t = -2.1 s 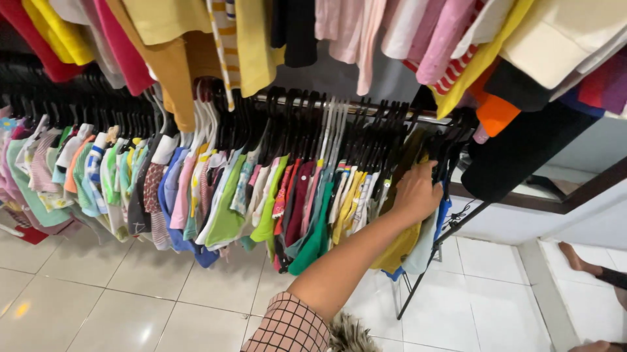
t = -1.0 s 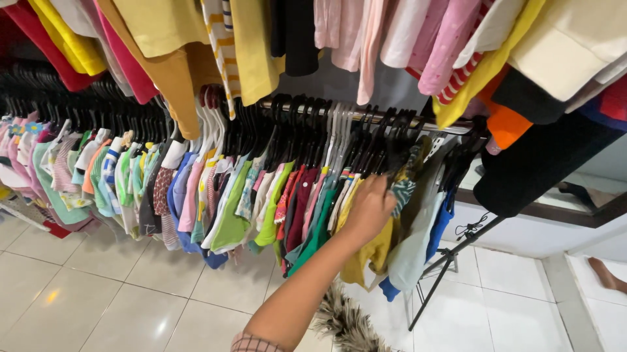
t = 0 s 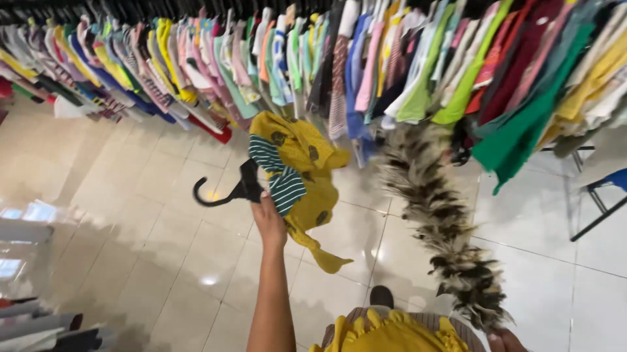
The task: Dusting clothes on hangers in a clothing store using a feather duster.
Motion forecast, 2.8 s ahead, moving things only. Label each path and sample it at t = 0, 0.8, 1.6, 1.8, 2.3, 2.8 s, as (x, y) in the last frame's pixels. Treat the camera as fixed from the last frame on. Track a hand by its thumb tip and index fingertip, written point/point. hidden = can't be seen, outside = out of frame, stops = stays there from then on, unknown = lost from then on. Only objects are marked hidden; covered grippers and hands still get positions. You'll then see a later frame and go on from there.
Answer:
feather duster: (446, 223) (375, 194) (356, 192) (389, 189) (379, 210) (399, 205)
mustard garment with green striped collar on hanger: (297, 181) (296, 203) (297, 226) (302, 220) (252, 214) (266, 222)
left hand: (265, 194)/(257, 175) (273, 199)/(277, 201) (277, 205)/(285, 204) (286, 211)/(288, 214) (290, 221)/(291, 213) (292, 223)/(293, 212)
right hand: (492, 336)/(485, 325) (425, 285)/(426, 291) (441, 294)/(440, 290) (454, 282)/(454, 288) (481, 295)/(483, 294) (482, 300)/(486, 304)

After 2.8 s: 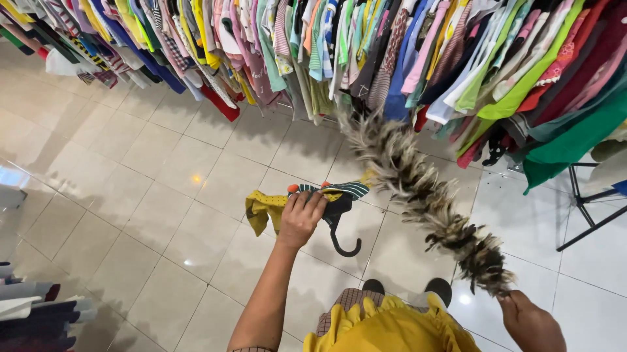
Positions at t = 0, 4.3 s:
feather duster: (423, 198) (336, 199)
left hand: (321, 204)/(324, 193) (295, 228)/(302, 221)
right hand: (504, 299)/(507, 304) (456, 260)/(454, 258)

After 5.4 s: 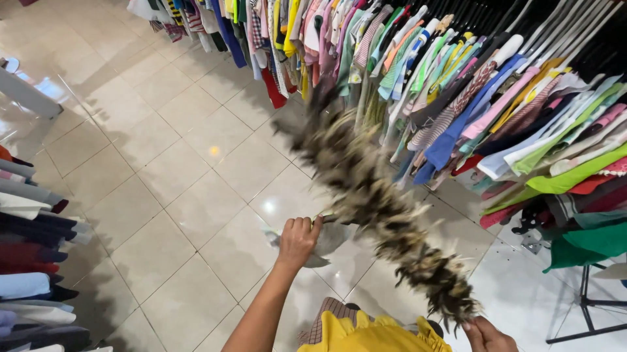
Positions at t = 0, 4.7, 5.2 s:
pale printed top with neon trim on hanger: (325, 238) outside outside
left hand: (313, 227)/(318, 213) outside outside

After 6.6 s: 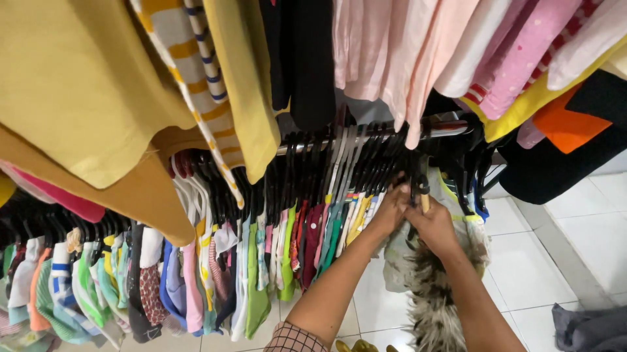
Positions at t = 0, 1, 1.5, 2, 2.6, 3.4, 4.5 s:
feather duster: (431, 293) (440, 331) outside outside outside outside outside
olive green garment on black hanger: (413, 181) (423, 207) (406, 256) (366, 281) outside outside outside
left hand: (406, 186)/(418, 183) (422, 232)/(410, 222) (384, 300)/(377, 272) outside outside outside outside
right hand: (404, 212)/(412, 213) (436, 273)/(433, 254) (434, 339)/(432, 302) (332, 347)/(354, 332) outside outside outside

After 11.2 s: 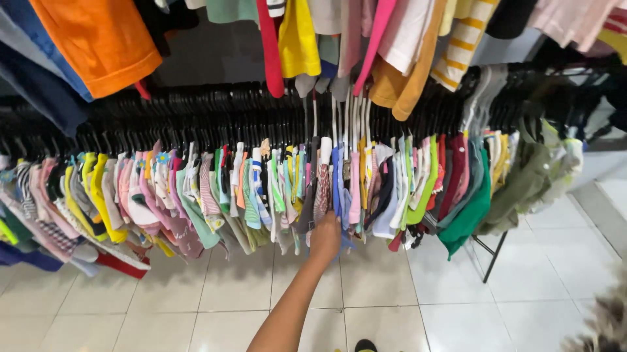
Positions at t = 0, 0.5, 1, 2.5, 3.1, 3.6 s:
feather duster: hidden (403, 214) (393, 208) (392, 168) (377, 159) (312, 169)
left hand: (339, 220)/(335, 215) (333, 291)/(341, 292) (318, 323)/(327, 323) outside outside outside

